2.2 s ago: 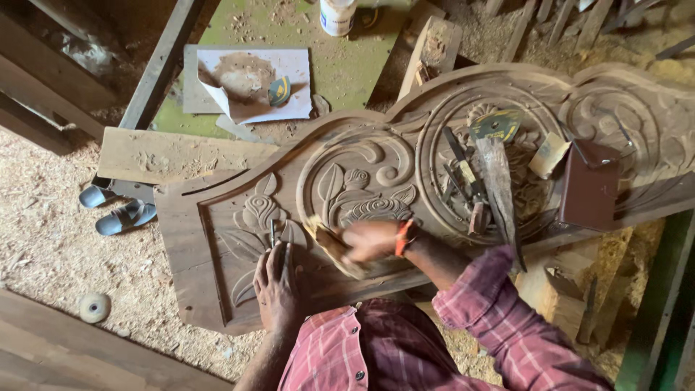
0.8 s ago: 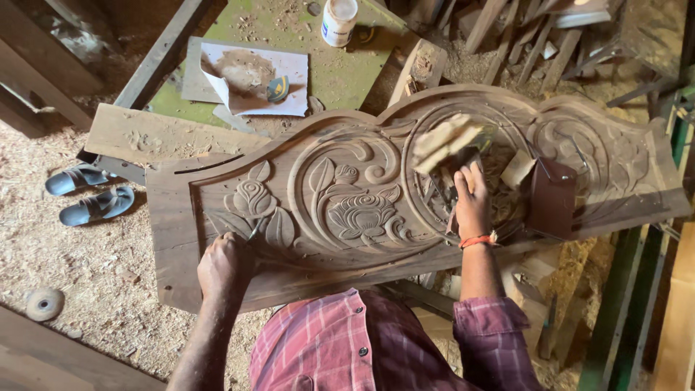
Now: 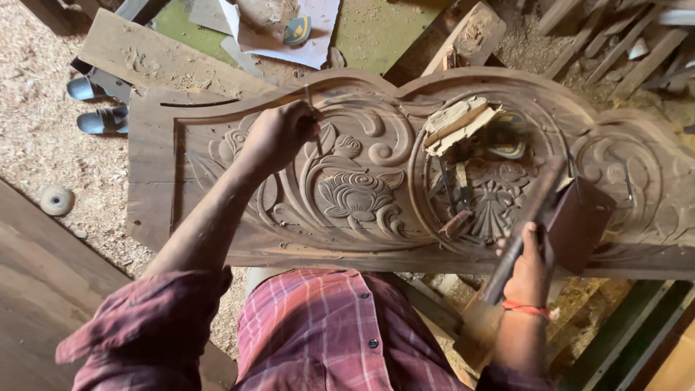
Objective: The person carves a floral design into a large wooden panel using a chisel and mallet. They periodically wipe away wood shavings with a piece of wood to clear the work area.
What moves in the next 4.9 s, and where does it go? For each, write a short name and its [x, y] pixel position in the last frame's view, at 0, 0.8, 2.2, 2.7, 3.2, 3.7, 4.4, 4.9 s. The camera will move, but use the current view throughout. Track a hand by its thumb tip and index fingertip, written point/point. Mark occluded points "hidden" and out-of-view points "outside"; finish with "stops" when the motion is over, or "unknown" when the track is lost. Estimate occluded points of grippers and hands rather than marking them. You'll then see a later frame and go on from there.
thin metal chisel: [314, 119] [348, 86] [358, 84] [357, 86] [352, 83] [354, 86] [353, 96] [352, 101]
dark wooden stick mallet: [521, 234] [474, 153] [386, 74] [399, 72] [409, 27] [411, 44] [414, 49] [387, 84]
left hand: [315, 124]/[316, 120] [348, 99]/[339, 90] [346, 100]/[345, 91] [348, 103]/[344, 93] [347, 94]/[341, 92] [346, 99]/[342, 95] [348, 105]/[345, 101] [347, 103]/[348, 101]
right hand: [529, 225]/[524, 221] [455, 182]/[472, 156] [403, 98]/[415, 48] [402, 98]/[411, 46] [408, 77]/[429, 31] [407, 88]/[424, 47] [406, 94]/[418, 60] [400, 107]/[410, 65]

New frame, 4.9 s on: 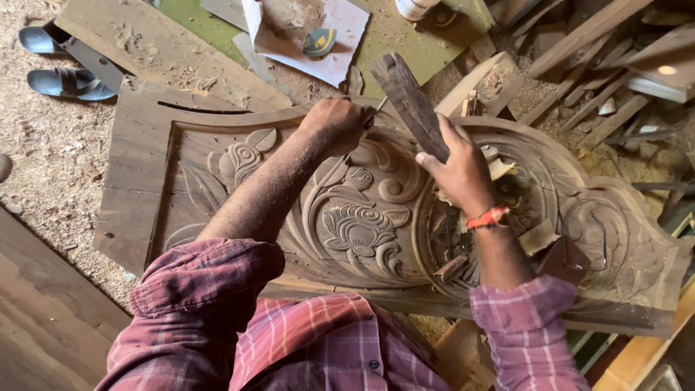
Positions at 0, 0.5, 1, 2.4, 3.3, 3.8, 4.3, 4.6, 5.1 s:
dark wooden stick mallet: [421, 122] [437, 111] [465, 104] [449, 118] [443, 127] [432, 141] [463, 125] [437, 137] [466, 144]
left hand: [364, 123]/[365, 119] [367, 125]/[365, 120] [364, 123]/[365, 124] [360, 129]/[361, 129] stops
right hand: [428, 144]/[446, 102] [428, 144]/[443, 110] [439, 137]/[452, 116] [432, 159]/[448, 130] [434, 162]/[453, 132] [431, 173]/[450, 137] [442, 162]/[460, 132] [428, 172]/[451, 137] [441, 167]/[461, 139]

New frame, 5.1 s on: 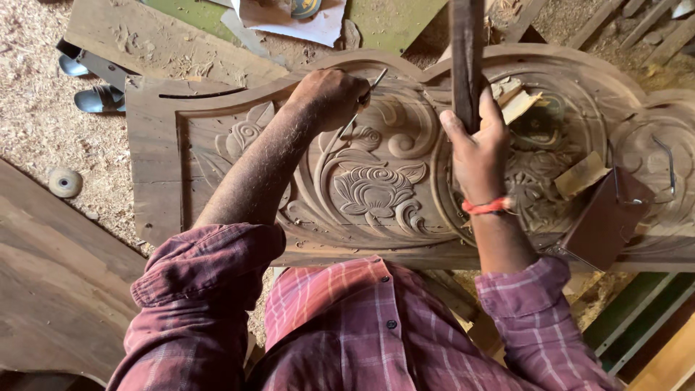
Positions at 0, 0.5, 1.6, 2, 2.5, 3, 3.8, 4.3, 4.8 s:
thin metal chisel: [366, 96] [363, 100] [363, 98] [363, 103] [364, 100] [366, 99] [361, 101] [360, 96] [325, 106]
dark wooden stick mallet: [467, 87] [415, 99] [419, 102] [418, 103] [437, 92] [451, 90] [414, 104] [433, 95] [453, 104]
left hand: [361, 100]/[357, 100] [360, 102]/[357, 101] [357, 103]/[355, 104] [360, 105]/[359, 103] [355, 107]/[357, 101] [352, 107]/[355, 104] [354, 108]/[352, 103] [349, 105]/[348, 102] [326, 104]/[315, 106]
right hand: [442, 117]/[461, 83] [426, 131]/[442, 99] [430, 130]/[449, 93] [424, 140]/[446, 93] [430, 136]/[453, 91] [435, 132]/[467, 89] [427, 147]/[446, 97] [429, 143]/[453, 89] [438, 147]/[453, 111]

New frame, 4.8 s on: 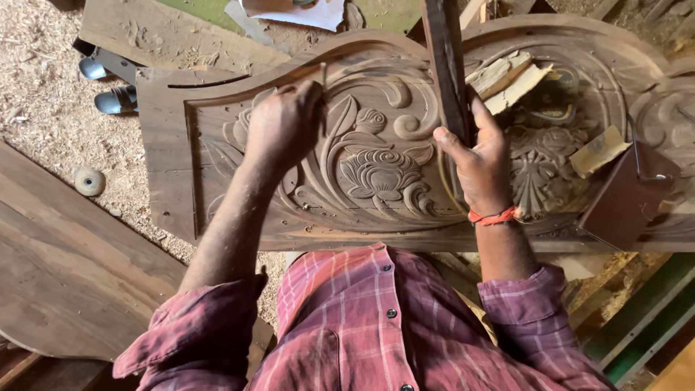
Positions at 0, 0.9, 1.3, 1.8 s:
thin metal chisel: [324, 100] [359, 54] [359, 49] [357, 46]
dark wooden stick mallet: [450, 87] [462, 127] [442, 101] [441, 46]
left hand: [324, 98]/[314, 101] [357, 60]/[347, 60] stops
right hand: [436, 132]/[450, 95] [452, 163]/[458, 145] [436, 142]/[443, 115] [421, 77]/[443, 29]

